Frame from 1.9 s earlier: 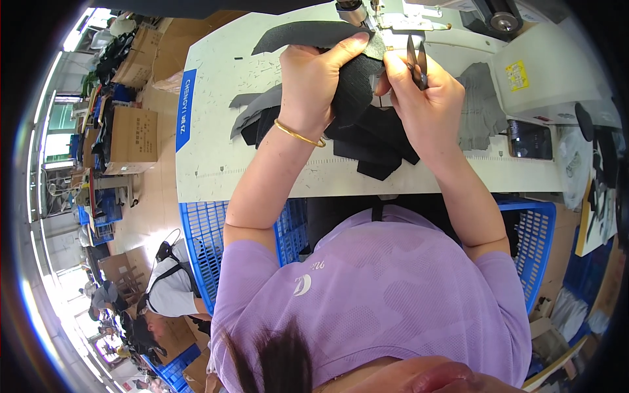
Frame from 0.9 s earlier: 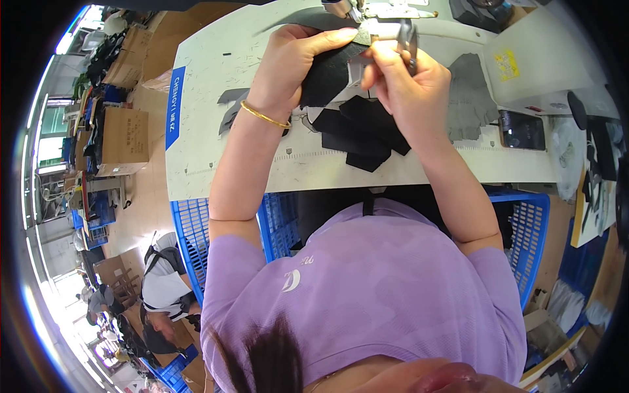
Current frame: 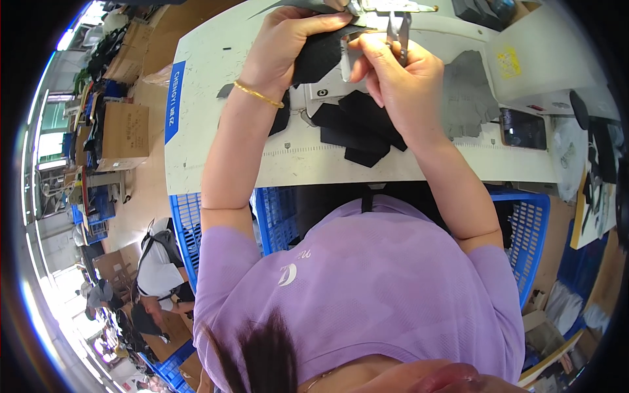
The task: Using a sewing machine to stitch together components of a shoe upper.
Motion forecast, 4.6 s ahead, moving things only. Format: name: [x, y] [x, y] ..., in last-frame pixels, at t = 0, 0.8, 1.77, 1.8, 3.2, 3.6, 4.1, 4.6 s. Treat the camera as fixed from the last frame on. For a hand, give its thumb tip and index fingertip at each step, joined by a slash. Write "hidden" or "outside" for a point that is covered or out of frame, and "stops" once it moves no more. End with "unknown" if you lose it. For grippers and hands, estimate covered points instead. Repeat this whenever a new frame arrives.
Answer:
black thread snips: [399, 35] [389, 48] [348, 96] [345, 97] [383, 109] [415, 104] [445, 77] [485, 80]
black shoe panel with gray strip: [319, 41] [316, 35] [285, 106] [283, 107] [251, 107] stops
black fabric shoe panel: hidden hidden hidden hidden [361, 121] [372, 118] [334, 106] [352, 118]
left hand: [337, 16]/[344, 13] [337, 4]/outside [296, 87]/[295, 89] [296, 91]/[296, 94] [356, 135]/[347, 127] [350, 125]/[345, 121] [327, 76]/[333, 80] [345, 95]/[348, 93]
right hand: [366, 39]/[353, 57] [362, 57]/[349, 68] [348, 109]/[365, 102] [343, 109]/[361, 103] [378, 116]/[387, 99] [388, 112]/[404, 106] [448, 79]/[445, 66] [470, 79]/[469, 73]

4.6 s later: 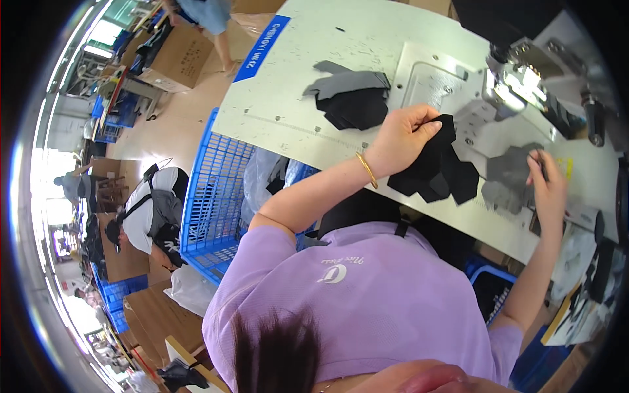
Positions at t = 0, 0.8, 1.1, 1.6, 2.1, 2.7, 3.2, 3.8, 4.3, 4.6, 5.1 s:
black thread snips: [542, 167] [486, 150] [494, 158] [497, 159] [487, 156] [504, 121] [509, 110] [515, 119] [510, 108] [502, 105] [499, 106]
black fabric shoe panel: [434, 147] [450, 163] [448, 164] [450, 163] [447, 160] [456, 123] [458, 105] [450, 105] [447, 98] [442, 87] [445, 75]
gray curved fabric strip: [509, 172] [410, 131] [414, 124] [422, 113] [421, 108] [443, 60] [452, 45] [453, 44] [457, 46] [455, 37] [449, 25]
left hand: [439, 126]/[441, 126] [460, 134]/[456, 128] [452, 121]/[454, 127] [457, 120]/[454, 117] [455, 118]/[452, 123] [476, 82]/[472, 83] [482, 70]/[479, 71] [478, 81]/[472, 81] [477, 76]/[476, 73] [470, 71]/[472, 69] [473, 58]/[481, 54]
right hand: [531, 161]/[531, 156] [466, 138]/[468, 140] [470, 147]/[471, 147] [472, 143]/[475, 151] [470, 145]/[460, 151] [486, 110]/[475, 120] [496, 97]/[479, 113] [499, 107]/[481, 115] [492, 100]/[475, 112] [487, 94]/[470, 102] [482, 101]/[468, 99]

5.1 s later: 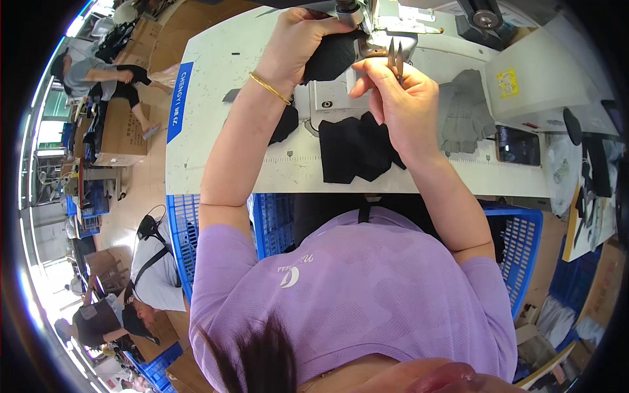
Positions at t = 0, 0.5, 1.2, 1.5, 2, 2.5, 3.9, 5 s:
black thread snips: [395, 60] [389, 79] [390, 102] [382, 71] [387, 82] [388, 91] [378, 140] [436, 161]
black fabric shoe panel: [330, 56] [330, 54] [339, 81] [344, 96] [338, 95] [311, 97] [338, 164] hidden
gray curved fabric strip: [313, 6] [316, 6] [297, 40] [286, 69] [313, 151] [315, 173] [354, 82] hidden
left hand: [351, 25]/[359, 16] [353, 20]/[362, 6] [335, 49]/[338, 46] [328, 58]/[332, 54] [327, 106]/[337, 98] [328, 130]/[340, 120] [328, 132]/[336, 123] [374, 146]/[356, 121]
right hand: [373, 65]/[357, 70] [372, 84]/[358, 93] [386, 111]/[384, 108] [376, 78]/[380, 73] [386, 90]/[386, 85] [381, 101]/[379, 102] [356, 132]/[351, 129] [407, 171]/[397, 150]

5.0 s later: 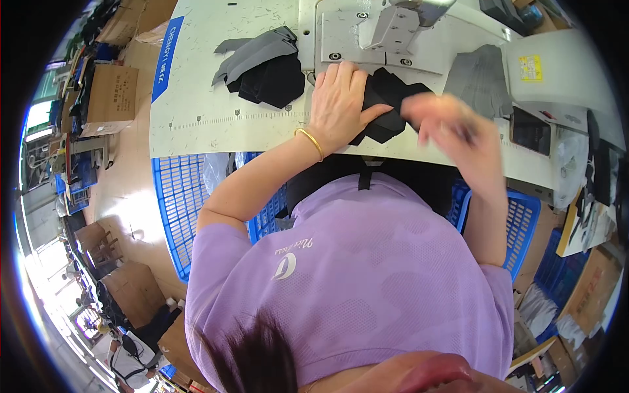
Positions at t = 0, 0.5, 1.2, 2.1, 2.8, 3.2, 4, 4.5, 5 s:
black thread snips: [462, 130] [443, 105] [473, 68] [446, 81] [451, 83] [452, 98] [449, 40] [454, 18] [446, 10]
black fabric shoe panel: [378, 100] [394, 93] [378, 88] [394, 101] [393, 105] [391, 103] [372, 52] [370, 21] [359, 15]
gray curved fabric strip: hidden hidden [460, 91] [362, 64] [346, 55] [343, 53] outside outside outside
left hand: [384, 106]/[366, 77] [389, 89]/[374, 64] [372, 62]/[374, 63] [399, 73]/[390, 56] [388, 57]/[385, 50] [383, 54]/[382, 48] [387, 6]/[383, 8] outside outside
right hand: [429, 137]/[418, 112] [418, 105]/[429, 101] [470, 70]/[471, 54] [410, 68]/[414, 72] [409, 73]/[415, 74] [422, 83]/[418, 73] [414, 32]/[404, 37] [416, 10]/[407, 17] [411, 9]/[403, 24]

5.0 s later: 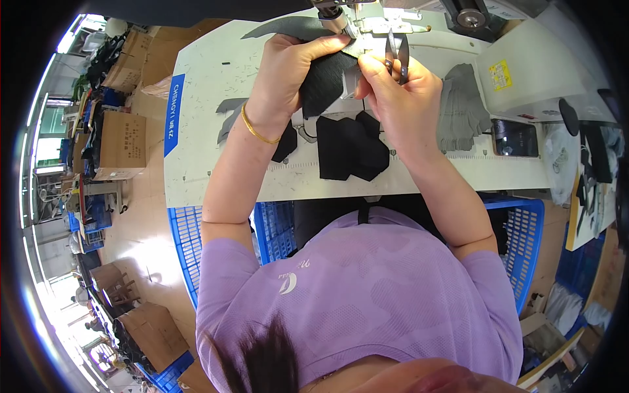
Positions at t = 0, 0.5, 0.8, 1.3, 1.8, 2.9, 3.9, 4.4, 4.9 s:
black thread snips: [397, 57] [396, 61] [395, 65] [387, 73] [389, 77] [376, 102] [442, 85] [469, 115] [407, 110]
black fabric shoe panel: [323, 84] [314, 81] [316, 68] [314, 65] [316, 63] [268, 140] stops
gray curved fabric strip: [298, 26] [301, 24] [296, 16] [298, 15] [283, 18] [251, 104] [253, 110] stops
black fabric shoe panel: [339, 149] [339, 149] [339, 149] [339, 149] [339, 149] [339, 149] [332, 150] [356, 133] [362, 144]
gray curved fabric strip: hidden hidden hidden hidden hidden hidden [436, 116] [405, 154] [320, 126]
left hand: [339, 39]/[342, 32] [337, 41]/[343, 35] [340, 32]/[346, 27] [336, 28]/[347, 15] [320, 23]/[334, 18] [263, 115]/[261, 116] [331, 126]/[323, 136] [351, 109]/[355, 105] [355, 119]/[361, 104]
right hand: [367, 65]/[363, 80] [363, 64]/[359, 81] [363, 71]/[353, 78] [356, 77]/[352, 88] [369, 80]/[350, 91] [365, 108]/[381, 107] [438, 88]/[434, 72] [429, 138]/[429, 135] [377, 116]/[384, 116]

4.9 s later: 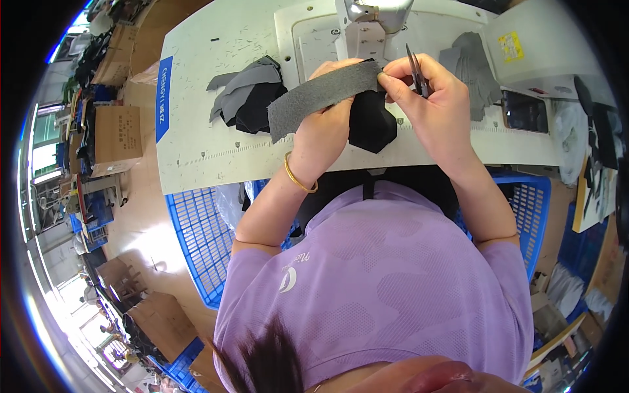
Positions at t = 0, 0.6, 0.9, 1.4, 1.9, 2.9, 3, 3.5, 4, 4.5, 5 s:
black thread snips: [418, 74] [418, 80] [426, 95] [421, 88] [418, 36] [413, 16] [410, 16] [403, 23] [395, 30] [397, 40] [359, 75]
black fabric shoe panel: [370, 110] [372, 120] [368, 116] [365, 115] [344, 65] [333, 46] [327, 44] [321, 26] [320, 23] [319, 26] [318, 103]
gray curved fabric strip: [320, 92] [311, 89] [310, 78] [312, 72] [296, 10] outside outside outside outside outside [265, 75]
left hand: [359, 84]/[365, 67] [366, 78]/[360, 72] [354, 67]/[353, 64] [353, 70]/[355, 73] [349, 17]/[347, 36] [343, 0]/[343, 4] outside/[342, 1] outside outside outside [313, 66]/[306, 65]
right hand: [385, 80]/[392, 81] [379, 83]/[391, 88] [389, 90]/[389, 92] [385, 90]/[381, 98] [375, 37]/[371, 47] [374, 24]/[371, 52] [373, 24]/[367, 50] [364, 29]/[353, 34] [361, 34]/[349, 45] [382, 39]/[357, 59] [353, 87]/[373, 77]

